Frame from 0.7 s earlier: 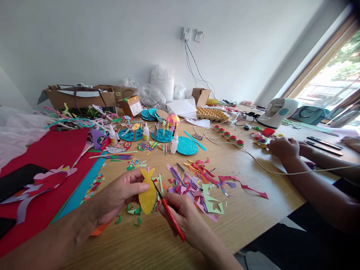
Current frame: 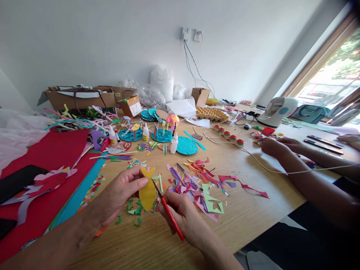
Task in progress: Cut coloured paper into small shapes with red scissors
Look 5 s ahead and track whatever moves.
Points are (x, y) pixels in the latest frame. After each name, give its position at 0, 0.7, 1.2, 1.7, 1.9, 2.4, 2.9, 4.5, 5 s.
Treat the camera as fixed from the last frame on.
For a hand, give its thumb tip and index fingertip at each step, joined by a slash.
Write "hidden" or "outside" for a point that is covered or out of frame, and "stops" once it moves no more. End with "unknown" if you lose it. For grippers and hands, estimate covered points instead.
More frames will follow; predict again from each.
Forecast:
red-handled scissors: (167, 208) (168, 209) (168, 210) (167, 208) (168, 210) (171, 210) (175, 189) (161, 197) (173, 173)
yellow paper fish with red stripes: (147, 191) (148, 192) (147, 192) (147, 192) (146, 192) (140, 179) (136, 174) hidden (135, 185)
left hand: (152, 179)/(155, 179) (154, 180)/(157, 181) (155, 181)/(156, 182) (154, 181)/(155, 184) (152, 181)/(153, 182) (144, 176)/(144, 175) (140, 173)/(140, 172) unknown
right hand: (154, 205)/(165, 217) (155, 204)/(166, 218) (155, 206)/(165, 219) (155, 205)/(165, 218) (156, 207)/(166, 220) (160, 206)/(170, 221) (166, 185)/(171, 202) (161, 197)/(166, 196) (158, 184)/(165, 178)

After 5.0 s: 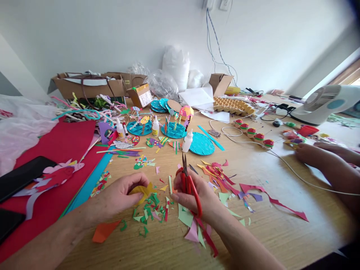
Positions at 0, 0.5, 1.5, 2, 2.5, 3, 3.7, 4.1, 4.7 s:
red-handled scissors: (188, 184) (167, 186) (178, 180) (167, 192) (163, 201) (163, 201) (166, 198) (170, 197) (170, 205)
yellow paper fish with red stripes: (141, 192) (143, 196) (143, 180) (136, 178) (138, 180) (138, 181) (139, 181) (140, 191) (142, 197)
left hand: (144, 196)/(149, 193) (144, 197)/(152, 189) (149, 182)/(150, 186) (141, 177)/(140, 182) (142, 179)/(138, 188) (144, 180)/(139, 188) (143, 179)/(140, 187) (141, 182)/(138, 196) (141, 189)/(138, 202)
right hand: (169, 198)/(177, 189) (157, 195)/(159, 186) (158, 183)/(165, 176) (157, 186)/(166, 195) (149, 199)/(161, 209) (146, 200)/(161, 210) (149, 194)/(164, 207) (159, 195)/(172, 203) (160, 206)/(174, 209)

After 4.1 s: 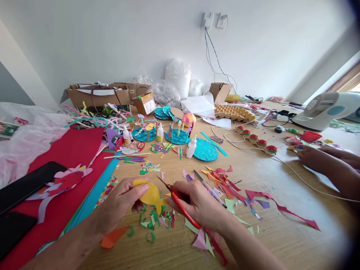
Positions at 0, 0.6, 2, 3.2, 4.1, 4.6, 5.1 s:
red-handled scissors: (178, 201) (178, 209) (179, 210) (183, 189) (189, 184) (188, 184) (194, 183)
yellow paper fish with red stripes: (150, 194) (152, 200) (153, 204) (164, 210) (166, 196) (165, 198) (146, 177)
left hand: (150, 185)/(147, 199) (151, 192)/(147, 205) (153, 199)/(153, 213) (152, 204)/(172, 205) (164, 190)/(159, 195) (163, 193)/(159, 197) (140, 178)/(136, 177)
right hand: (167, 199)/(181, 207) (169, 210)/(182, 214) (171, 210)/(186, 215) (172, 205)/(173, 196) (174, 193)/(180, 187) (175, 196)/(179, 188) (180, 188)/(184, 185)

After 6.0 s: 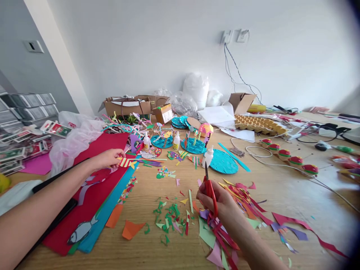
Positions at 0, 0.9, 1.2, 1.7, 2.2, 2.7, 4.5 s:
red-handled scissors: (209, 191) (212, 192) (226, 187) (231, 187) (231, 189) (232, 189) (231, 186)
left hand: (122, 162)/(125, 159) (153, 164)/(150, 170) (162, 162)/(164, 165) (180, 157)/(181, 152) (187, 156)/(188, 152) (194, 160)/(195, 157) (201, 159)/(201, 157)
right hand: (197, 194)/(200, 194) (199, 194)/(202, 193) (210, 184)/(213, 188) (215, 182)/(216, 187) (214, 184)/(217, 190) (217, 183)/(218, 187) (217, 180)/(219, 187)

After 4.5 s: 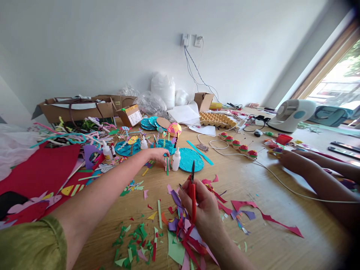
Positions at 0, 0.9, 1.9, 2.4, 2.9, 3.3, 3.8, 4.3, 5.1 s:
red-handled scissors: (192, 192) (190, 194) (177, 201) (177, 200) (163, 199) (180, 207) (174, 210) (181, 209) (169, 260)
orange paper fish with green strip: (167, 164) (165, 153) (136, 217) (143, 222) (131, 231) (132, 218) (137, 225) (136, 220) (135, 220)
left hand: (169, 162)/(170, 159) (167, 154)/(167, 152) (121, 205)/(138, 206) (122, 215)/(133, 199) (147, 230)/(145, 224) (148, 211)/(144, 206) (149, 221)/(150, 218) (150, 215)/(151, 212) (147, 208)/(145, 215)
right hand: (179, 189)/(182, 196) (178, 190)/(180, 195) (166, 200)/(163, 203) (156, 216)/(165, 197) (145, 221)/(152, 198) (155, 218)/(166, 205) (149, 228)/(161, 208) (160, 213)/(168, 207) (152, 249)/outside

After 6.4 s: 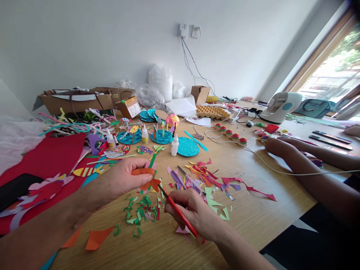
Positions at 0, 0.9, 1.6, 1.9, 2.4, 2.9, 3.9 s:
orange paper fish with green strip: (147, 178) (148, 179) (152, 181) (153, 182) (155, 182) (158, 183) (158, 185)
left hand: (155, 176)/(153, 181) (158, 176)/(156, 178) (162, 175)/(159, 179) (162, 176)/(158, 178) (164, 176)/(161, 179) (165, 175)/(163, 176) (167, 179)/(165, 181)
right hand: (163, 208)/(177, 217) (163, 205)/(172, 220) (169, 202)/(162, 219) (168, 201)/(166, 217) (165, 201)/(163, 217) (167, 198)/(169, 218) (167, 198)/(170, 218)

